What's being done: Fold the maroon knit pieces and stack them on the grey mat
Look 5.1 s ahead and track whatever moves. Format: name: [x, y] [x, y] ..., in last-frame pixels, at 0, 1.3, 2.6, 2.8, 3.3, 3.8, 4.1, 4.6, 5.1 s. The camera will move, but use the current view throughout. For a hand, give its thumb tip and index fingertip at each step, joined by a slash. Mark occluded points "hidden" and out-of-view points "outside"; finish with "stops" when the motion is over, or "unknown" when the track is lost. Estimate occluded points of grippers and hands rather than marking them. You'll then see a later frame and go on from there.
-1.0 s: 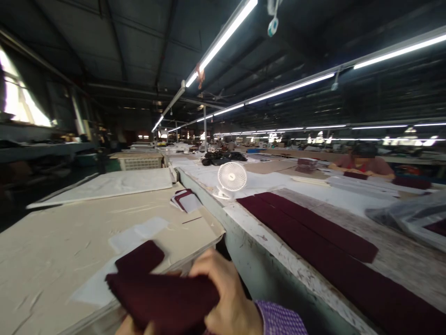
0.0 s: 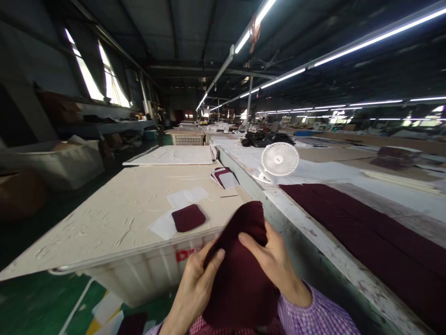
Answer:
stack of maroon knit pieces: [240, 270] [221, 289] [202, 284] [202, 285] [200, 287] [200, 289] [201, 289] [196, 287] [193, 282]
left hand: [225, 253]/[227, 261] [204, 269]/[215, 260] [184, 266]/[193, 258] [186, 273]/[193, 260] [190, 272]/[195, 259] [189, 269]/[194, 258] [193, 275]/[196, 261] [188, 271]/[190, 261] [182, 266]/[184, 257]
right hand: [243, 237]/[242, 221] [236, 244]/[229, 230] [215, 273]/[211, 277] [213, 273]/[214, 282] [213, 276]/[212, 281] [220, 262]/[240, 278] [212, 262]/[212, 251] [219, 261]/[219, 250] [213, 276]/[223, 291]

